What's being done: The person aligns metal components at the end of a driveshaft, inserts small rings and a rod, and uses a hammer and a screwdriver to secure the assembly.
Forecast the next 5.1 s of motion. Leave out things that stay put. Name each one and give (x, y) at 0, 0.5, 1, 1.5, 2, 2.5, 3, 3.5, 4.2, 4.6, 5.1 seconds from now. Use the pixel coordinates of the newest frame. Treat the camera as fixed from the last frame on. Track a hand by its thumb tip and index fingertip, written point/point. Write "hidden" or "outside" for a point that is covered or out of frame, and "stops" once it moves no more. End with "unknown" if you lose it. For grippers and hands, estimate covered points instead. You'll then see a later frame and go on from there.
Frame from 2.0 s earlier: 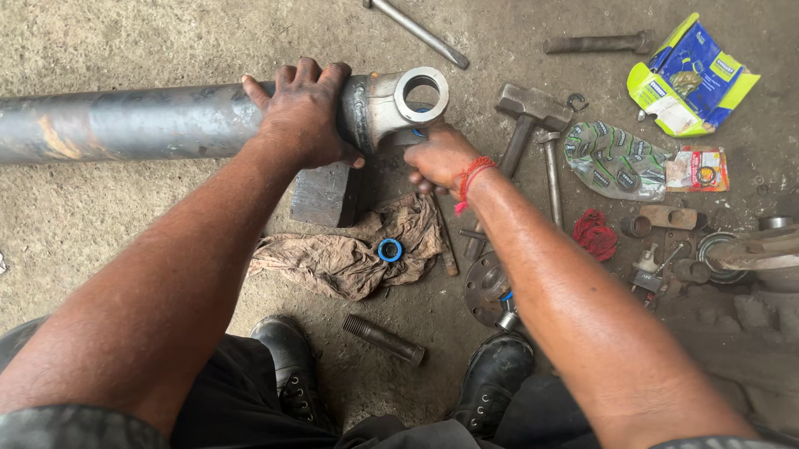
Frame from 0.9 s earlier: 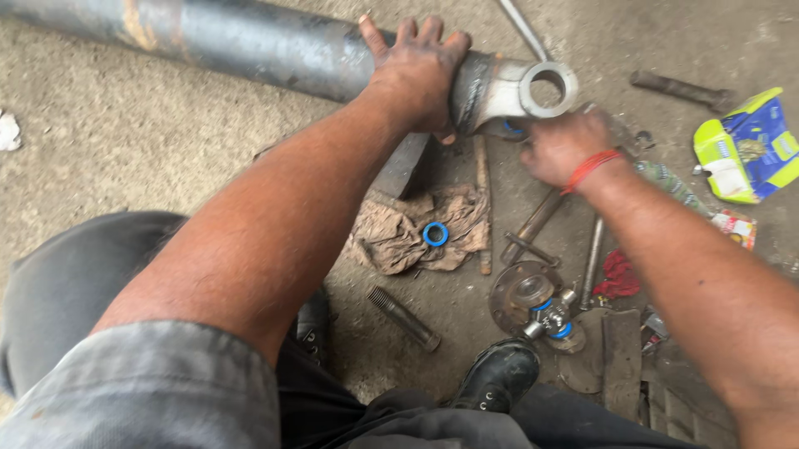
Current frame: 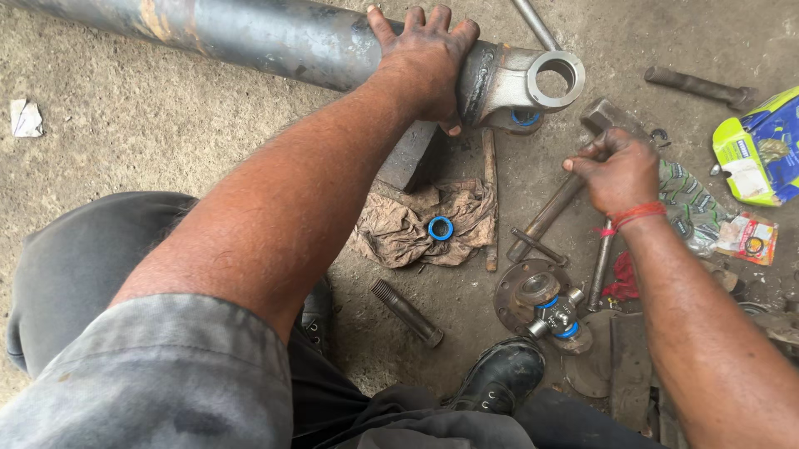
steel driveshaft with yoke: (293, 40) (285, 36) (305, 43) (315, 47) (316, 48) (307, 46) (299, 44) (307, 53) stops
right hand: (570, 164)/(582, 156) (510, 135)/(504, 139) (554, 137)/(526, 116) (536, 154)/(536, 123) (514, 162)/(525, 113) (502, 154)/(502, 129) (516, 151)/(513, 115) (576, 166)/(584, 162) (503, 141)/(502, 145) (508, 148)/(507, 128) (505, 147)/(510, 110)

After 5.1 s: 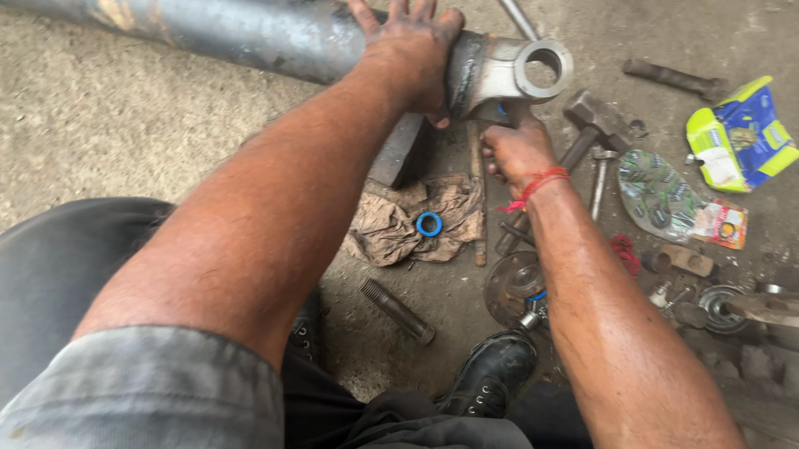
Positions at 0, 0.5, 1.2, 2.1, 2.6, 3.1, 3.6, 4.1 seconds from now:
steel driveshaft with yoke: (285, 35) (284, 35) (279, 33) (259, 17) (298, 18) (437, 53) (409, 63) outside
left hand: (436, 126)/(452, 21) (435, 128)/(454, 22) (438, 125)/(455, 32) (435, 111)/(451, 9) (431, 112)/(450, 15) (426, 118)/(448, 18) (414, 126)/(416, 48) (471, 120)/(482, 16)
right hand: (489, 137)/(492, 100) (494, 130)/(490, 116) (573, 149)/(573, 147) (566, 203)/(564, 203) (559, 204)/(562, 204) (624, 234)/(627, 223) (616, 237)/(635, 216) (501, 185)/(508, 159)

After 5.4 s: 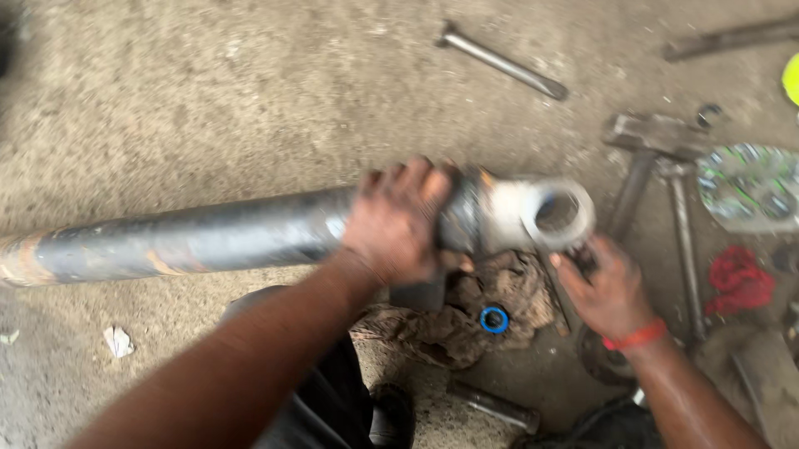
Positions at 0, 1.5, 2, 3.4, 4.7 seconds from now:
steel driveshaft with yoke: (293, 228) (342, 245) (359, 233) (331, 233) (311, 229)
bearing cap with blue seal: (494, 319) (494, 319) (494, 319) (494, 319) (514, 320)
left hand: (464, 269)/(450, 173) (485, 270)/(458, 166) (489, 268)/(468, 164) (491, 264)/(462, 164) (477, 265)/(457, 162)
right hand: (557, 259)/(566, 244) (561, 233)/(553, 205) (559, 232)/(555, 196) (514, 350)/(524, 314) (510, 337)/(512, 303)

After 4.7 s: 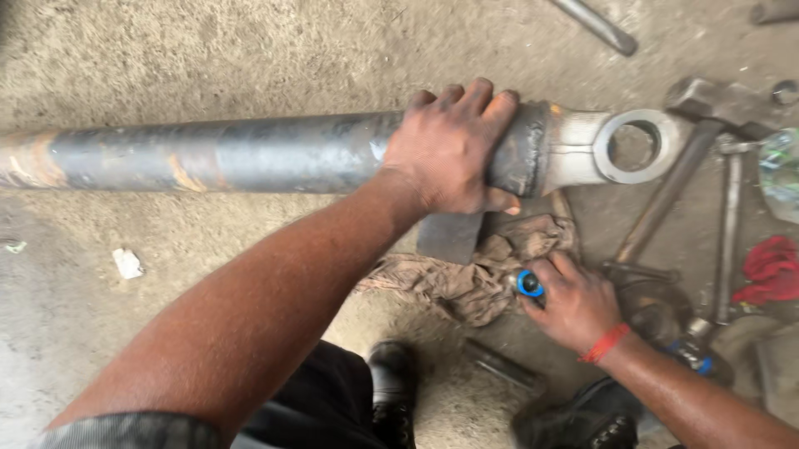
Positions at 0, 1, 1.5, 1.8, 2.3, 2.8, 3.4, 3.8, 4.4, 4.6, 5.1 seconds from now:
steel driveshaft with yoke: (331, 153) (319, 160) (356, 176) (333, 169) (298, 163) (393, 134) (398, 144) stops
dirty brown rag: (468, 274) (468, 274) (468, 274) (468, 274) (468, 274) (468, 274) (481, 266) (471, 262) (472, 284) (450, 290) (387, 278)
bearing cap with blue seal: (529, 283) (561, 272) stops
left hand: (513, 210)/(509, 89) (322, 226)/(308, 150) (314, 213)/(323, 201) (303, 199)/(316, 182) (323, 208)/(311, 123) unknown
right hand: (524, 299)/(531, 265) (517, 205)/(528, 130) (593, 207)/(602, 162) (589, 201)/(600, 151) (546, 201)/(532, 83) (595, 141)/(558, 60) (541, 347)/(544, 336) (531, 325)/(537, 313) (525, 358)/(520, 349) (520, 355)/(529, 350) (508, 344)/(528, 334)

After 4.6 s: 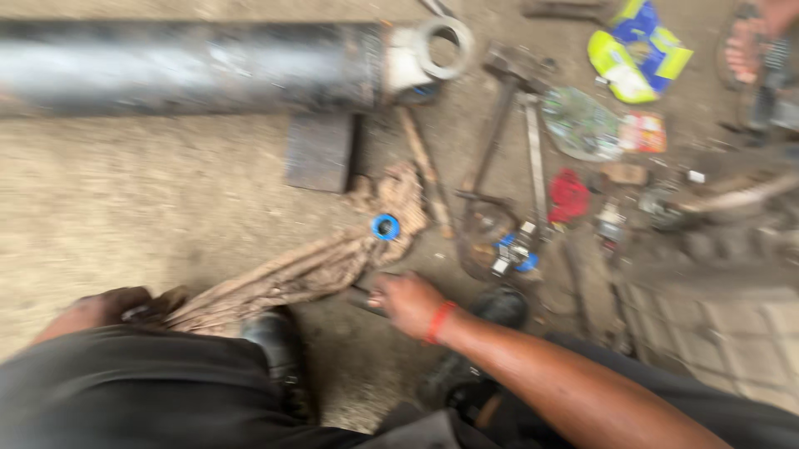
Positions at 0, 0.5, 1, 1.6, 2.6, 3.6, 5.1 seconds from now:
steel driveshaft with yoke: (231, 69) (231, 69) (231, 69) (231, 69) (231, 69) (86, 241) (97, 235)
rectangular metal block: (322, 150) (322, 150) (322, 150) (322, 150) (322, 150) (322, 150) outside
dirty brown rag: (306, 268) (234, 272) (122, 304) stops
left hand: (189, 322)/(180, 292) (82, 277)/(69, 253) (272, 171)/(250, 136) (280, 186)/(255, 127) (152, 115)/(178, 118) (178, 250)/(196, 225) (187, 264)/(237, 244)
right hand: (375, 301)/(382, 297) (363, 288)/(380, 279) (276, 191)/(261, 196) (264, 132)/(261, 130) (361, 151)/(371, 156) (405, 296)/(400, 241) (375, 14)/outside

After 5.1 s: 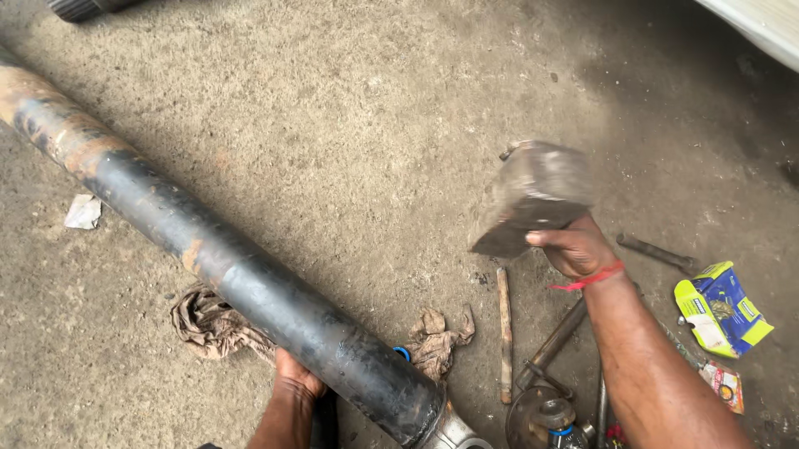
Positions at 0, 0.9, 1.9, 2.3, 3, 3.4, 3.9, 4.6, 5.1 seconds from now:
steel driveshaft with yoke: (237, 274) (218, 296) (226, 299) (223, 300) (261, 214) (367, 218) (408, 210) (283, 188) (283, 188)
rectangular metal block: (534, 197) (437, 237) (447, 235) stops
dirty brown rag: (250, 334) (250, 334) (250, 334) (244, 344) (343, 365) stops
left hand: (279, 324)/(317, 323) (252, 324)/(298, 321) (245, 324)/(288, 319) (247, 324)/(290, 323) (311, 246)/(342, 239) (323, 227)/(336, 237) (348, 245)/(346, 242) (481, 291)/(468, 284) (484, 378)/(476, 351)
right hand: (533, 238)/(530, 189) (458, 248)/(407, 230) (434, 351)/(410, 331) (468, 409)/(467, 400) (396, 341)/(386, 237) (420, 266)/(407, 196) (429, 239)/(438, 198) (502, 296)/(497, 282) outside

